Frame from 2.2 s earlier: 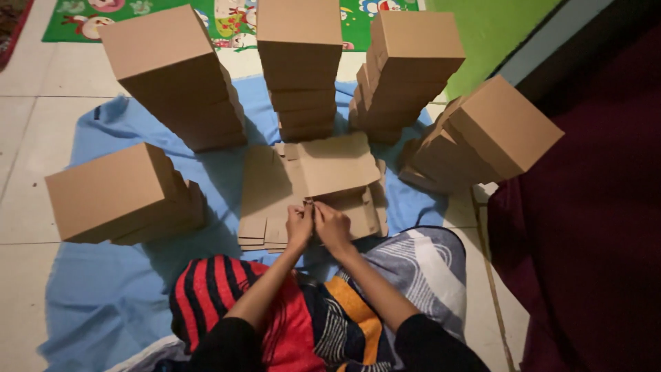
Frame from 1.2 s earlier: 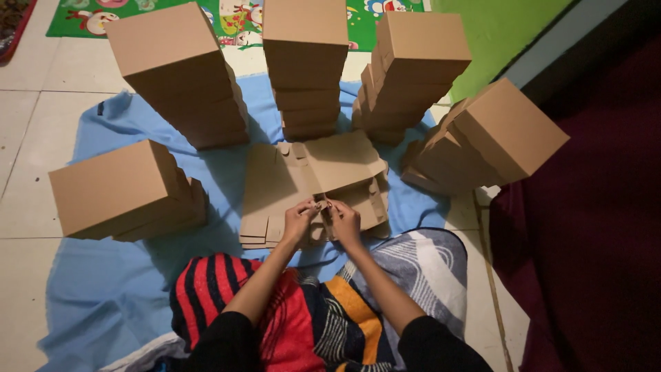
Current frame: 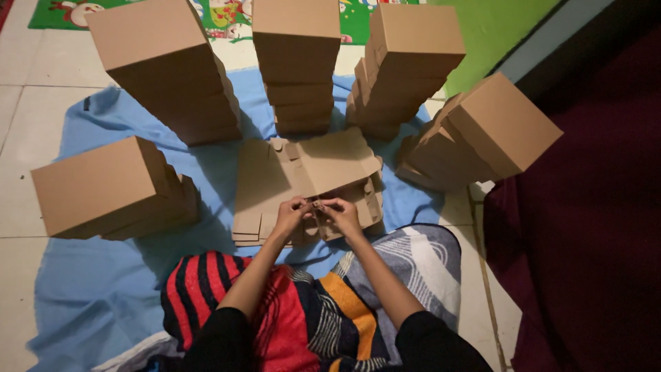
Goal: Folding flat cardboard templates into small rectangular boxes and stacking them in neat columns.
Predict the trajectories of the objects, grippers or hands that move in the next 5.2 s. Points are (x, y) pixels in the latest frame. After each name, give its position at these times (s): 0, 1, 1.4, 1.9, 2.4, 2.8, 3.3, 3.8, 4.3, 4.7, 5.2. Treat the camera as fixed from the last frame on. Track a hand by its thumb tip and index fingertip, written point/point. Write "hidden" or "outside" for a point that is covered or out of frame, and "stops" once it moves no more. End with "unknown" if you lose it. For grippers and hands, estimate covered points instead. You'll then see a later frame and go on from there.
small brown cardboard box with scalloped lid: (341, 182) (331, 194) (335, 190) (328, 187) (298, 189) (306, 190) (307, 195) (308, 192) (322, 197) (340, 197) (350, 193)
left hand: (314, 205)/(310, 206) (294, 207)/(293, 186) (305, 204)/(299, 192) (300, 189)/(291, 179) (325, 202)/(320, 201) (325, 202)/(328, 197) (336, 211)/(341, 199) (337, 211)/(342, 196) (293, 188)/(279, 183) (301, 185)/(301, 175) (305, 184)/(313, 177)
right hand: (322, 208)/(323, 202) (359, 190)/(380, 174) (367, 181)/(370, 175) (370, 187)/(369, 193) (330, 202)/(324, 186) (350, 195)/(350, 193) (349, 195)/(349, 192) (348, 201)/(348, 196) (360, 188)/(366, 186) (381, 178)/(384, 177) (317, 186)/(320, 180)

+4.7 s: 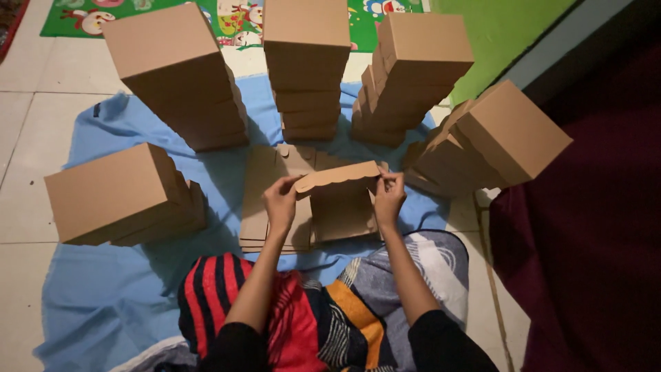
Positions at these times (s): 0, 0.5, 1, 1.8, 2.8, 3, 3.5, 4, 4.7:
small brown cardboard box with scalloped lid: (341, 199) (351, 195) (352, 193) (351, 190) (347, 190) (345, 192) (339, 188) (338, 197) (331, 197)
left hand: (302, 188)/(303, 178) (306, 186)/(314, 180) (301, 186)/(309, 181) (312, 183)/(314, 178) (312, 186)/(315, 184) (312, 189)/(314, 184) (317, 187)/(302, 174) (308, 190)/(312, 170) (313, 200)/(302, 189)
right hand: (382, 181)/(385, 180) (318, 189)/(321, 183) (324, 190)/(323, 188) (321, 186)/(320, 179) (322, 188)/(324, 180) (325, 190)/(326, 183) (322, 221)/(321, 184) (371, 187)/(372, 167) (365, 210)/(359, 192)

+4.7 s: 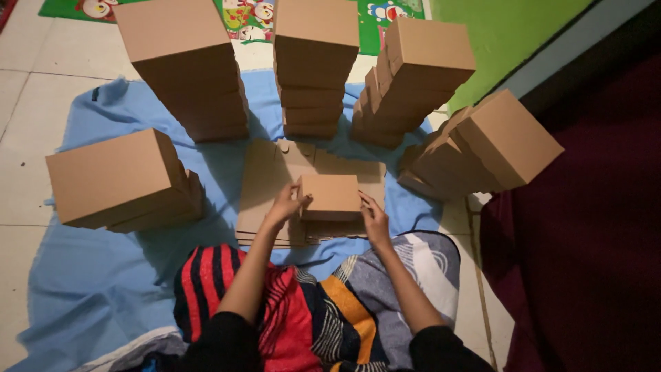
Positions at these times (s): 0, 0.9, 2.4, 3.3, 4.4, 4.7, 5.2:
small brown cardboard box with scalloped lid: (329, 196) (339, 195) stops
left hand: (311, 197)/(300, 186) (319, 197)/(299, 188) (298, 189)/(296, 191) (306, 188)/(309, 193) (321, 201)/(312, 208) stops
right hand: (363, 210)/(357, 192) (369, 199)/(370, 196) (373, 195)/(365, 196) (372, 193)/(371, 192) (363, 208)/(369, 206) (364, 202)/(369, 202) (366, 199)/(371, 200)

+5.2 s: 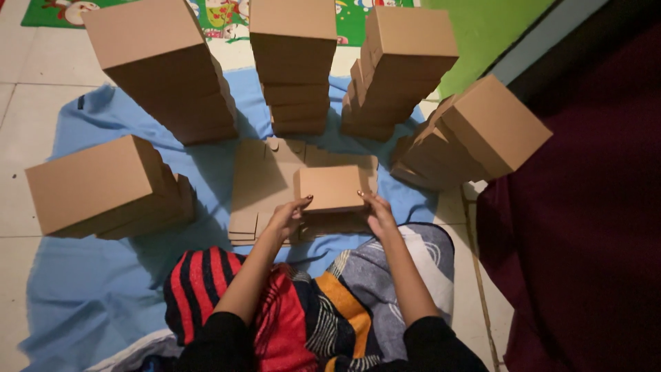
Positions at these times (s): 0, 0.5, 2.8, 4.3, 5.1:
small brown cardboard box with scalloped lid: (329, 189) (331, 190) (70, 162) stops
flat brown cardboard box template: (272, 186) (272, 186) (272, 186) (311, 183) (313, 175)
left hand: (312, 198)/(302, 204) (311, 200)/(301, 201) (5, 220)/outside (323, 222)/(326, 207) (282, 185)/(286, 177)
right hand: (360, 193)/(364, 194) (351, 194)/(361, 194) (344, 213)/(366, 189) (368, 193)/(369, 192) (341, 186)/(342, 177)

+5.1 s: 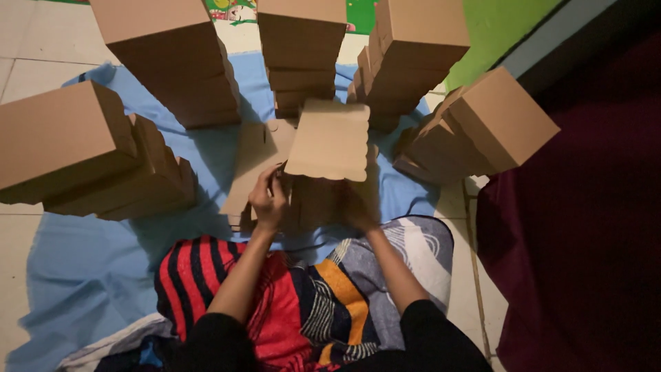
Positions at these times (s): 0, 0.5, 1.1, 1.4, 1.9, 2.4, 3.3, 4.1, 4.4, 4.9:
flat brown cardboard box template: (308, 165) (300, 161) (305, 174) (312, 176) (310, 158) (320, 174) (311, 161) (312, 163) (312, 161) (311, 167)
left hand: (275, 174)/(280, 166) (276, 186)/(280, 179) (314, 191)/(323, 189) (295, 183)/(304, 179) (326, 200)/(328, 185) (300, 192)/(263, 164) (268, 181)/(270, 182) (267, 187)/(261, 180) (266, 184)/(264, 175) (344, 221)/(345, 207)
right hand: (336, 177)/(338, 168) (321, 189)/(327, 177) (303, 198)/(311, 184) (316, 179)/(311, 178) (350, 175)/(340, 172) (360, 178)/(362, 169) (340, 129)/(346, 124) (351, 196)/(354, 191) (353, 195)/(354, 198) (354, 193)/(349, 202)

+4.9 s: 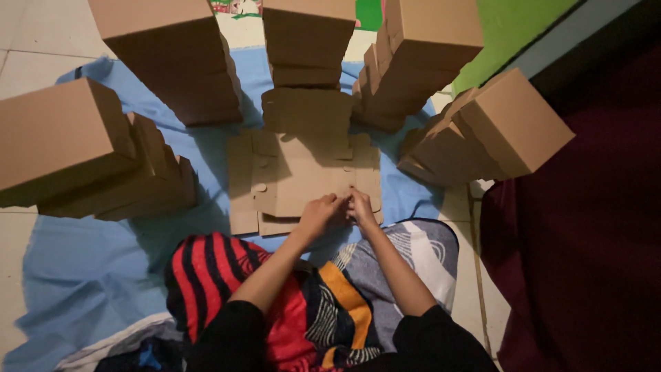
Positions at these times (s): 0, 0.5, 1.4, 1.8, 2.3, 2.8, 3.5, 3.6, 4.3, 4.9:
flat brown cardboard box template: (308, 162) (302, 162) (298, 166) (296, 167) (296, 164) (304, 167) (318, 165) (318, 169) (321, 167) (325, 163)
left hand: (340, 217)/(341, 203) (333, 196)/(333, 187) (332, 197)/(331, 194) (330, 198)/(330, 196) (329, 190)/(328, 190) (307, 180)/(299, 179) (282, 209)/(272, 209) (283, 206)/(276, 210) (286, 204)/(284, 205) (298, 210)/(297, 200)
right hand: (351, 189)/(346, 197) (344, 190)/(353, 189) (339, 197)/(340, 194) (343, 200)/(343, 196) (334, 197)/(336, 195) (340, 201)/(346, 200) (356, 196)/(361, 200) (358, 198)/(363, 202) (309, 230)/(304, 212) (316, 201)/(319, 207)

